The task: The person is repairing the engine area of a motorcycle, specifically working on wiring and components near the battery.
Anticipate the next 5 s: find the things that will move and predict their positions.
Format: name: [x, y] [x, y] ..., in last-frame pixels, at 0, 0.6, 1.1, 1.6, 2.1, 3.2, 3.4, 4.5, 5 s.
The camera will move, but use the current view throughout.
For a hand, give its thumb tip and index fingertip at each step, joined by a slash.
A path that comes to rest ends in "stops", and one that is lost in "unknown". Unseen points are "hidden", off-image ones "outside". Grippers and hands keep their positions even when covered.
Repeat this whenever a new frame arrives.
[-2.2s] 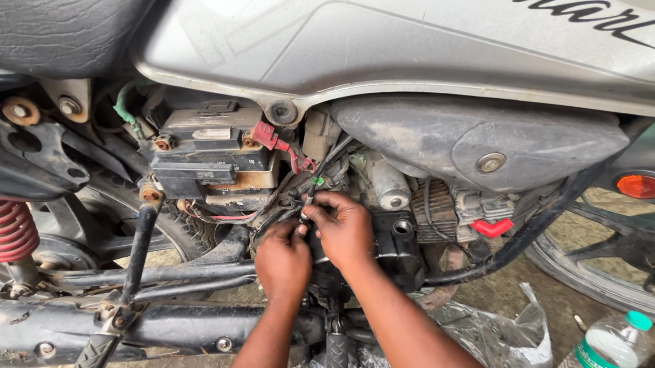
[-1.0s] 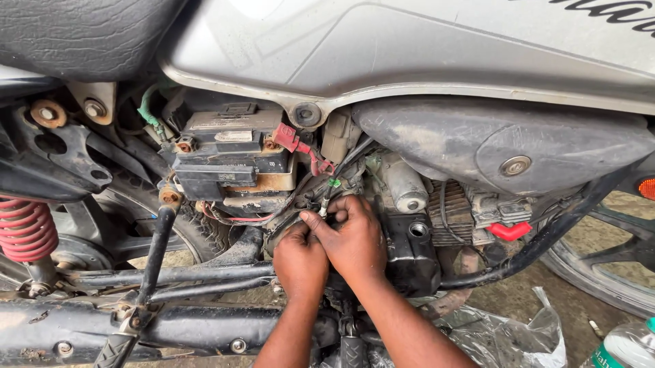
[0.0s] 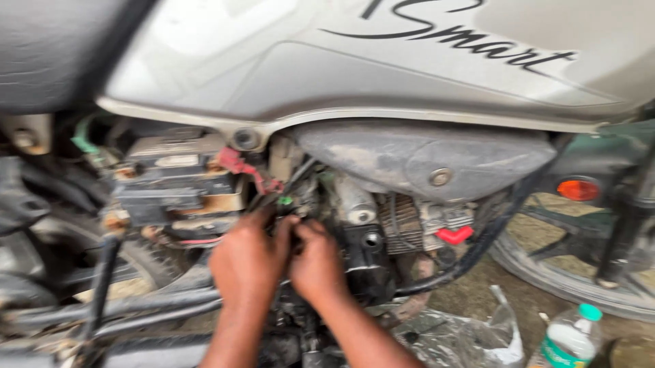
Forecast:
left hand: [288, 216]/[271, 207] [284, 213]/[277, 204] [282, 214]/[279, 206] [282, 212]/[277, 204] [281, 235]/[281, 214] [355, 290]/[347, 281] [356, 300]/[349, 289] outside unknown
right hand: [295, 242]/[289, 228] [281, 244]/[283, 234] [281, 241]/[285, 237] [282, 237]/[286, 236] [293, 255]/[292, 228] [435, 291]/[430, 276] [437, 289]/[433, 273] unknown

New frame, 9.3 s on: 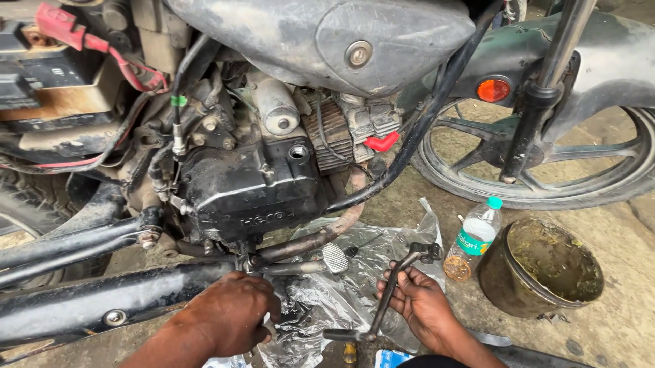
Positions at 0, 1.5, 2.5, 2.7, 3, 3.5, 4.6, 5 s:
metal kick-start lever: [385, 298] outside [245, 276] [259, 262] [230, 225] [179, 241] [159, 235] [176, 232]
left hand: [265, 339]/[272, 323] [243, 301]/[226, 310] [217, 262]/[229, 276] [231, 278]/[245, 285] [240, 275]/[249, 278] [236, 282]/[238, 274] [213, 277]/[210, 269] [218, 281]/[215, 270]
right hand: [402, 272]/[391, 268] [303, 319]/[287, 300] [290, 255]/[290, 254] [289, 226]/[295, 219] [257, 230]/[266, 216] [233, 254]/[240, 234] [220, 249]/[230, 233] [214, 251]/[220, 236]

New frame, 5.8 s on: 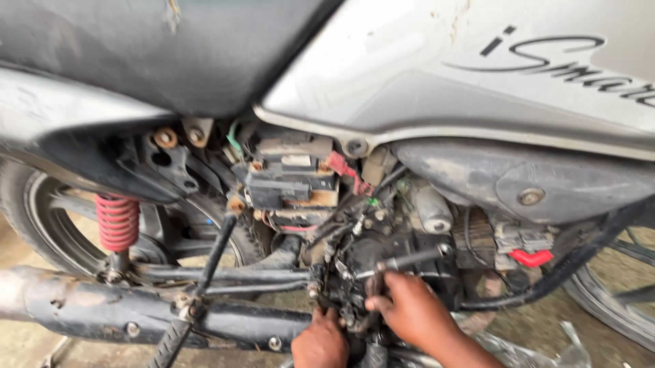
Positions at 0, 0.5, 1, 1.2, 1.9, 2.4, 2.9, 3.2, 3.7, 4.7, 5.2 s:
metal kick-start lever: [376, 289] [373, 299] [377, 282] [376, 280] [367, 282] [369, 290] [373, 284] [379, 282] [376, 283] [295, 342] [269, 344]
left hand: [339, 323]/[333, 316] [340, 320]/[335, 310] [336, 312]/[327, 310] [342, 314]/[332, 303] [336, 313]/[332, 310] [336, 310]/[331, 305] [339, 312]/[336, 306] [343, 316]/[336, 307] [354, 326]/[336, 308] [294, 309]/[300, 308] [284, 310]/[287, 314]
right hand: [368, 301]/[378, 290] [366, 320]/[375, 300] [370, 304]/[388, 290] [368, 306]/[381, 294] [358, 313]/[371, 309] [359, 316]/[373, 313] [363, 312]/[381, 317] [370, 323]/[388, 322] [415, 332]/[421, 326] [288, 340]/[291, 365] unknown

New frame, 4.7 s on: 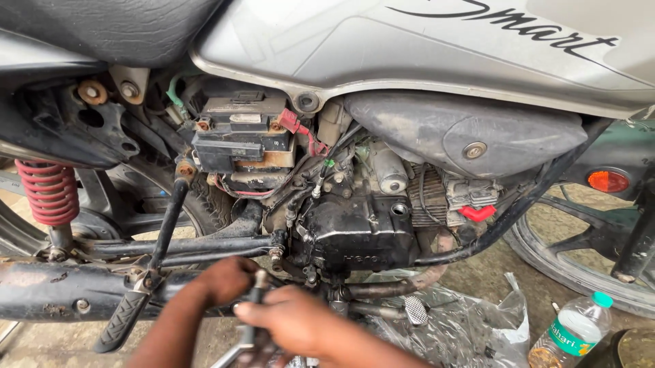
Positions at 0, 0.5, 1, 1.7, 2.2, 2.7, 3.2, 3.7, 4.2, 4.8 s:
metal kick-start lever: [253, 312] [228, 316] [207, 320] [342, 244] [341, 259] [334, 248] [338, 257] [337, 261] [340, 249] [340, 252]
left hand: [256, 282]/[264, 280] [244, 283]/[248, 287] [227, 273]/[233, 280] [283, 290]/[281, 285] [292, 284]/[287, 289] [306, 284]/[302, 273] [303, 285]/[303, 274] [309, 288]/[304, 279] [307, 289]/[304, 277] [309, 284]/[305, 283]

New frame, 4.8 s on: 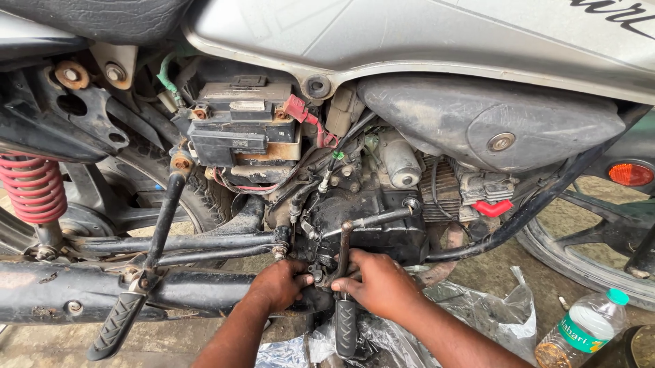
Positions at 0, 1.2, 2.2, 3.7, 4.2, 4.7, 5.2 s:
metal kick-start lever: [345, 248] [330, 279] [298, 276] [282, 313] [293, 286] [300, 285] [298, 293]
left hand: [312, 281]/[308, 279] [310, 284]/[312, 276] [295, 293]/[293, 286] [301, 306]/[301, 295] [300, 284]/[300, 272] [287, 267]/[293, 277] [302, 290]/[309, 281]
right hand: [334, 288]/[342, 271] [320, 297]/[329, 283] [300, 288]/[301, 270] [269, 305]/[288, 321] [276, 285]/[293, 306] [295, 275]/[291, 296] [315, 257]/[312, 284]

